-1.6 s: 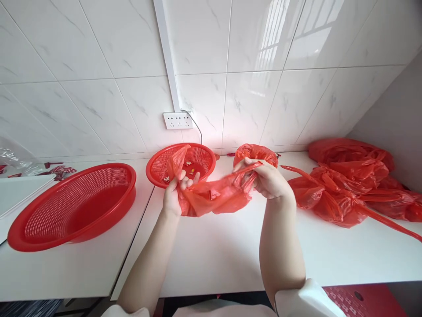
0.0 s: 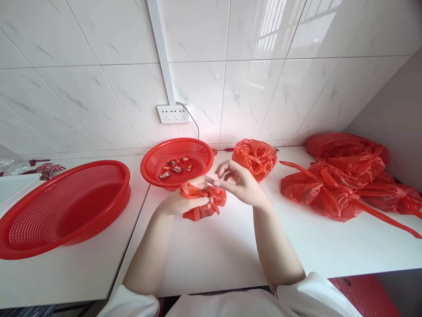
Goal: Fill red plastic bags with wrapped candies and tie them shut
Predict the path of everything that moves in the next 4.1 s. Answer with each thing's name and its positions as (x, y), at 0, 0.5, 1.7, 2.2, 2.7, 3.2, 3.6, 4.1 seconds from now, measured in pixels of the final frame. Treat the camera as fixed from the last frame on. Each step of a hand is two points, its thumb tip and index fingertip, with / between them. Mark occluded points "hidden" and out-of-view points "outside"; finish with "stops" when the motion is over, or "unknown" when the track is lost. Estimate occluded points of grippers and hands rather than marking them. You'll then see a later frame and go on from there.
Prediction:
red plastic bag: (203, 201) (213, 209) (207, 236) (209, 237) (215, 216) (226, 224) outside (398, 213)
left hand: (213, 199)/(221, 186) (206, 197)/(213, 194) (183, 212)/(185, 229) (185, 217)/(188, 232) (190, 211)/(193, 215) (160, 179)/(160, 178) (157, 190)/(156, 189) (167, 192)/(168, 192)
right hand: (216, 186)/(219, 181) (212, 184)/(204, 185) (259, 202)/(257, 210) (225, 208)/(222, 211) (249, 192)/(241, 185) (226, 213)/(227, 218) outside (365, 167)/(363, 169)

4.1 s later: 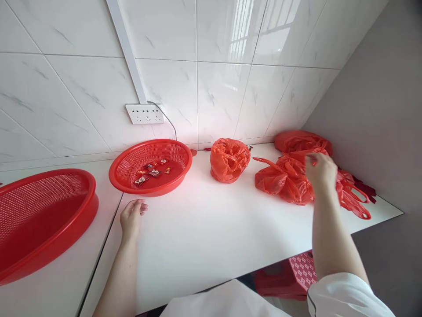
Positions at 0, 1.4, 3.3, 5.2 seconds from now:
red plastic bag: hidden (205, 210) (201, 213) (183, 221)
left hand: (141, 202)/(143, 201) (184, 207)/(186, 204) (184, 210)/(180, 214) (154, 198)/(159, 205)
right hand: (314, 161)/(312, 162) (214, 199)/(212, 195) (245, 191)/(245, 214) (197, 213)/(198, 208)

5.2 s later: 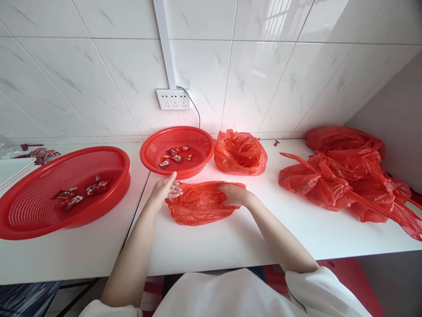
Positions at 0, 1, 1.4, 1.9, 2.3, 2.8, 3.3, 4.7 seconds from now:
red plastic bag: (203, 203) (211, 198) (209, 193) (201, 202) (197, 208) stops
red plastic mesh basket: (177, 151) (180, 141) (172, 142) (178, 141) (176, 135) (188, 134) stops
bunch of wrapped candies: (175, 156) (175, 163) (173, 167) (178, 167) (173, 163) (175, 162) (184, 167) (185, 165)
left hand: (178, 177)/(182, 185) (176, 182)/(178, 177) (164, 179)/(171, 175) (167, 179)/(175, 172) (177, 180)/(181, 174) (182, 183)/(182, 174) (181, 183)/(183, 179) (182, 183)/(187, 178)
right hand: (217, 197)/(218, 194) (206, 199)/(200, 193) (208, 204)/(202, 198) (199, 204)/(200, 184) (202, 187)/(198, 187) (186, 176)/(182, 167) (205, 181)/(192, 170) (196, 172)/(188, 170)

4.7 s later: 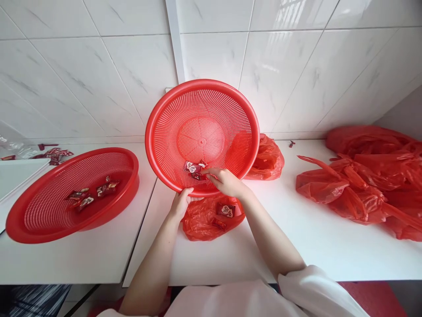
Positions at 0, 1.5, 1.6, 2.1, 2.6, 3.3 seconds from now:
bunch of wrapped candies: (198, 170) (199, 170) (199, 170) (200, 171) (216, 218) (216, 218)
right hand: (209, 176)/(200, 173) (208, 179)/(201, 175) (208, 179)/(202, 177) (207, 177)/(199, 169) (203, 184)/(202, 189) (204, 186)/(198, 181)

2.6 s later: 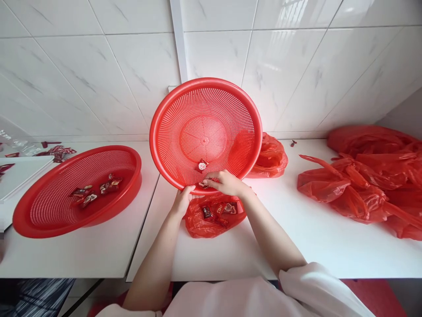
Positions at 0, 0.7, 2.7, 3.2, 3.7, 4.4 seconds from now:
red plastic bag: (214, 216) (214, 216) (214, 216) (214, 216) (214, 216) (220, 206)
red plastic mesh basket: (206, 137) (206, 137) (51, 274) (70, 210) (78, 196) (78, 196)
red plastic mesh basket: (79, 190) (79, 190) hidden (191, 153) stops
right hand: (205, 181)/(204, 186) (206, 183)/(200, 179) (183, 208)/(180, 193) (126, 211)/(128, 195) (191, 211)/(183, 195) (280, 183)/(279, 192)

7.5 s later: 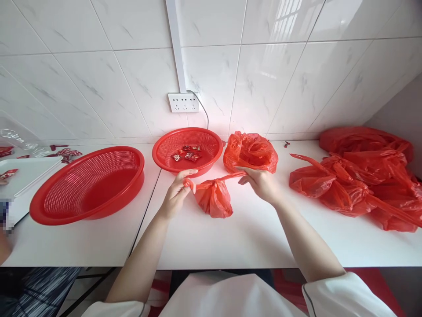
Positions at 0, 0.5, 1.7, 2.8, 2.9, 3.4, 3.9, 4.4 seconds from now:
red plastic bag: (214, 196) (379, 163) stops
red plastic bag: hidden hidden hidden hidden hidden (246, 158) (247, 164) (221, 189)
bundle of red plastic bags: (251, 154) (251, 154) (251, 154) (251, 163) (251, 165) (249, 177) (254, 159) (254, 159)
left hand: (189, 183)/(193, 193) (193, 190)/(197, 177) (195, 190)/(196, 190) (206, 191)/(210, 190) (215, 190)/(222, 186) (240, 189)/(232, 170) (230, 165)/(234, 158) (198, 189)/(199, 191)
right hand: (248, 176)/(237, 168) (256, 186)/(244, 168) (272, 160)/(266, 158) (262, 156)/(252, 157) (250, 162)/(246, 160) (255, 157)/(251, 155) (272, 152)/(262, 154) (251, 176)/(258, 187)

